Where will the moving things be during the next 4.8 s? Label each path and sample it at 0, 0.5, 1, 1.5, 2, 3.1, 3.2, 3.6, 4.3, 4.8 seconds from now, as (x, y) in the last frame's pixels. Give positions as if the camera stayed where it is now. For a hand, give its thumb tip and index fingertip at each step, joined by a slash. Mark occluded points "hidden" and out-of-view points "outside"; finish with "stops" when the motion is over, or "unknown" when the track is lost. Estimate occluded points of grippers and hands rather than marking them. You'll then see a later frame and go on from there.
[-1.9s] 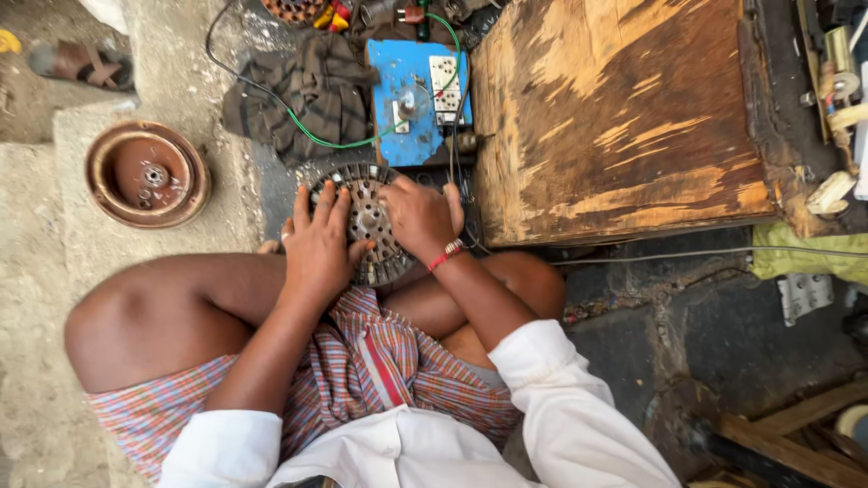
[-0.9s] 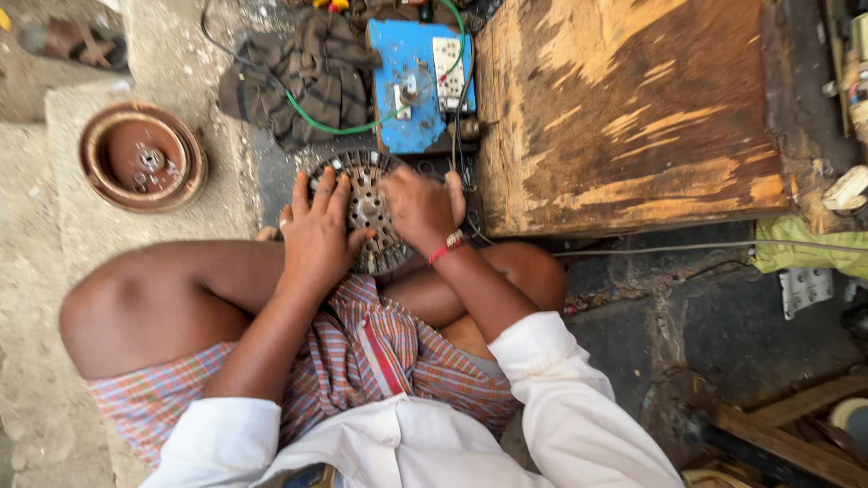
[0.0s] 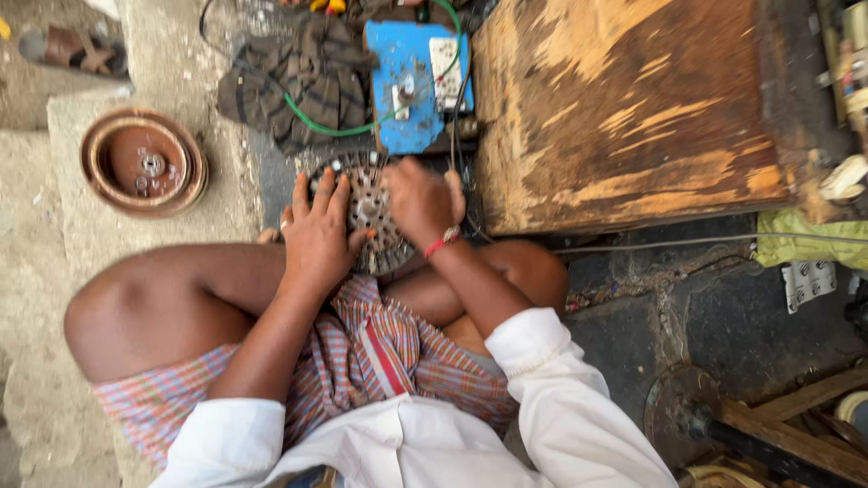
right hand: (388, 183)/(379, 179) (404, 168)/(403, 165) (390, 180)/(391, 176) (390, 180)/(388, 174) (393, 178)/(392, 175) (380, 185)/(375, 180) (381, 195)/(369, 186) stops

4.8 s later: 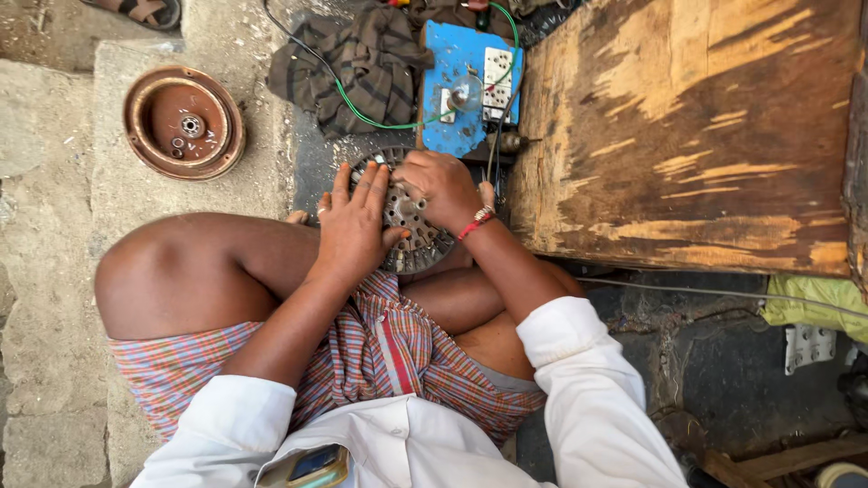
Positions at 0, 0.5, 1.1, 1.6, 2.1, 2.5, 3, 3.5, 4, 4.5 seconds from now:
right hand: (412, 193)/(405, 184) (429, 197)/(410, 193) (418, 190)/(407, 185) (418, 194)/(407, 192) (412, 185)/(408, 182) (398, 191)/(403, 186) (423, 195)/(410, 193) (417, 196)/(408, 199) (416, 193)/(412, 194) (426, 196)/(410, 190)

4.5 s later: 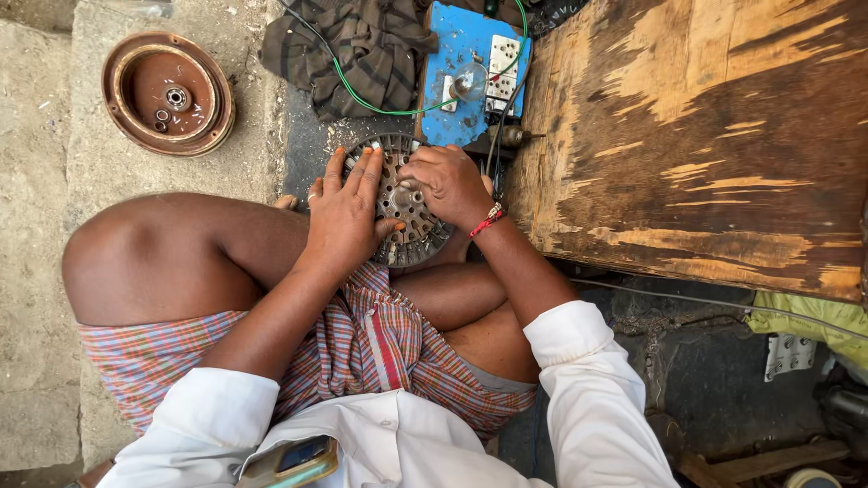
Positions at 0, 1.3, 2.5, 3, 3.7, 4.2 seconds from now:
left hand: (398, 229)/(375, 149) (398, 227)/(373, 148) (398, 227)/(375, 147) (402, 227)/(383, 151) (397, 217)/(382, 148) (403, 211)/(387, 143)
right hand: (420, 185)/(405, 177) (402, 192)/(401, 180) (406, 184)/(397, 173) (432, 203)/(427, 198) (420, 198)/(427, 198) (422, 194)/(420, 188)

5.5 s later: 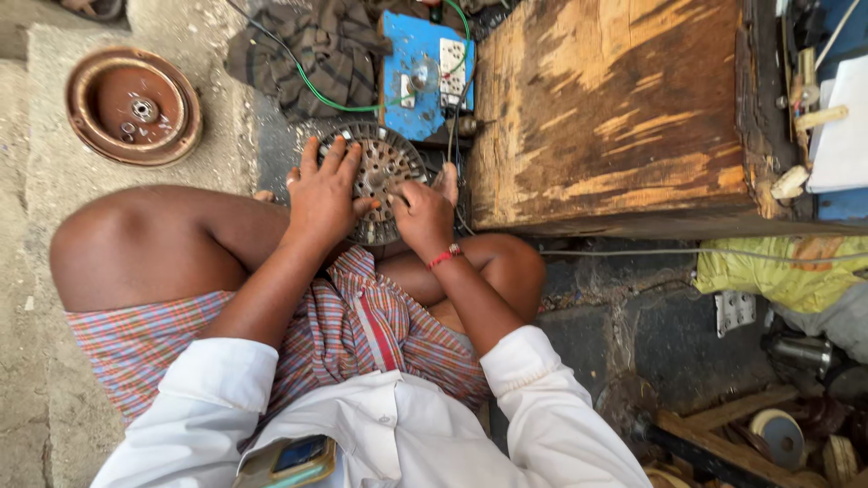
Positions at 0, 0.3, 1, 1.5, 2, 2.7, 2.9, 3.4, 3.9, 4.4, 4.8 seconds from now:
round slotted metal fan stator: (370, 183) (371, 182) (370, 182) (369, 182) (368, 180) (370, 181) (370, 182) (369, 183) (356, 197) (350, 215) (348, 212)
thin metal scraping blade: hidden hidden hidden hidden hidden hidden hidden hidden (444, 154) (465, 214) (438, 177)
left hand: (374, 206)/(357, 145) (373, 205)/(354, 143) (370, 205)/(352, 143) (373, 207)/(353, 144) (372, 205)/(354, 144) (374, 205)/(354, 144) (374, 206)/(354, 145) (373, 206)/(353, 146) (351, 235)/(316, 166) (349, 271)/(307, 191) (349, 259)/(314, 186)
right hand: (389, 192)/(390, 187) (389, 191)/(386, 180) (396, 190)/(394, 188) (397, 190)/(398, 190) (390, 173)/(396, 175) (403, 171)/(404, 171) (398, 174)/(398, 176) (395, 186)/(390, 183) (450, 186)/(448, 181) (477, 218)/(475, 216) (439, 213)/(438, 205)

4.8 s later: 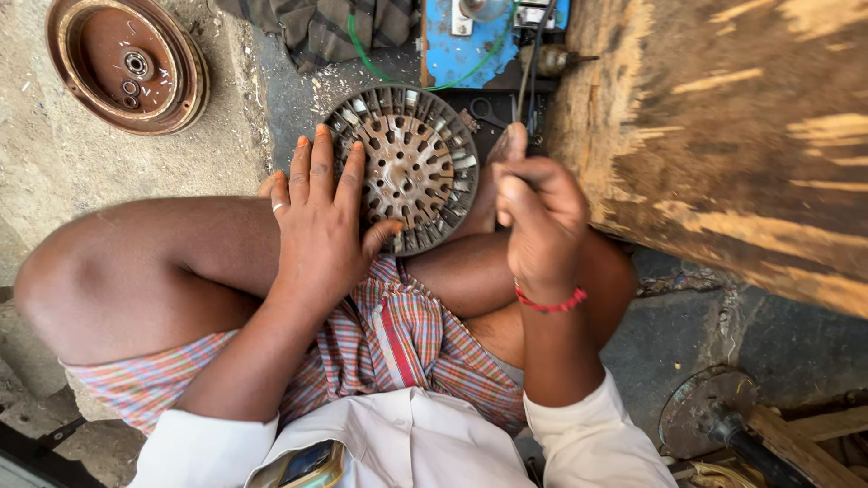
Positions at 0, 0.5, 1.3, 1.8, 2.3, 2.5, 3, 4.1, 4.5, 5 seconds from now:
round slotted metal fan stator: (396, 171) (381, 132) (358, 96) (341, 86) (352, 93) (366, 97) (405, 114) (418, 113) stops
thin metal scraping blade: (514, 129) (475, 140) (485, 108) (481, 83) (452, 84) (452, 102) hidden hidden hidden hidden
left hand: (398, 228)/(352, 140) (371, 194)/(340, 123) (355, 188)/(337, 123) (340, 176)/(320, 106) (352, 183)/(335, 109) (366, 189)/(350, 122) (399, 208)/(386, 146) (399, 198)/(402, 144) stops
right hand: (511, 181)/(511, 170) (471, 152)/(460, 151) (493, 109)/(480, 103) (477, 87)/(469, 71) (447, 92)/(434, 72) (446, 107)/(436, 94) (425, 148)/(423, 139) (434, 161)/(433, 152) stops

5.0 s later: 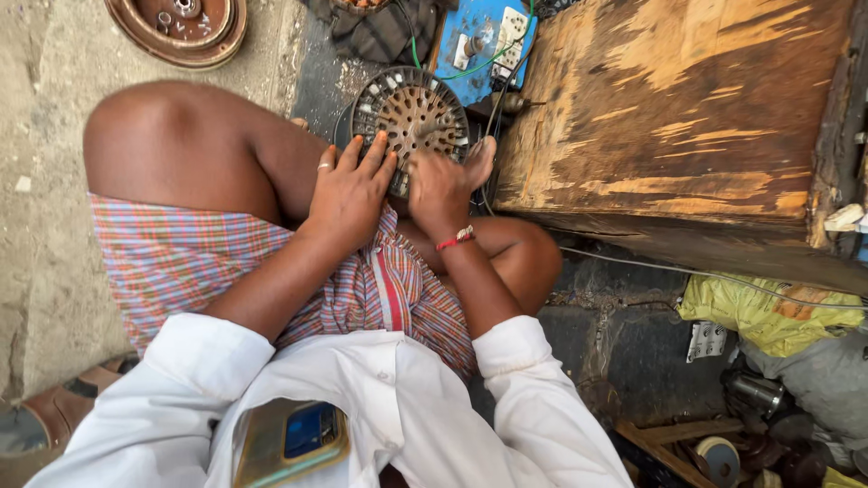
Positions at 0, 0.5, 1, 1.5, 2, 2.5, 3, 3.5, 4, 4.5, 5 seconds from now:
left hand: (377, 193)/(391, 150) (375, 191)/(390, 151) (372, 199)/(389, 153) (375, 187)/(382, 149) (363, 194)/(380, 153) (367, 159)/(379, 122) (391, 139)/(379, 90) stops
right hand: (413, 165)/(414, 158) (413, 168)/(413, 160) (413, 167)/(415, 160) (412, 161)/(414, 157) (397, 161)/(400, 157) (399, 160)/(402, 155) (392, 168)/(396, 160) (392, 165)/(394, 158) (398, 159)/(399, 150) stops

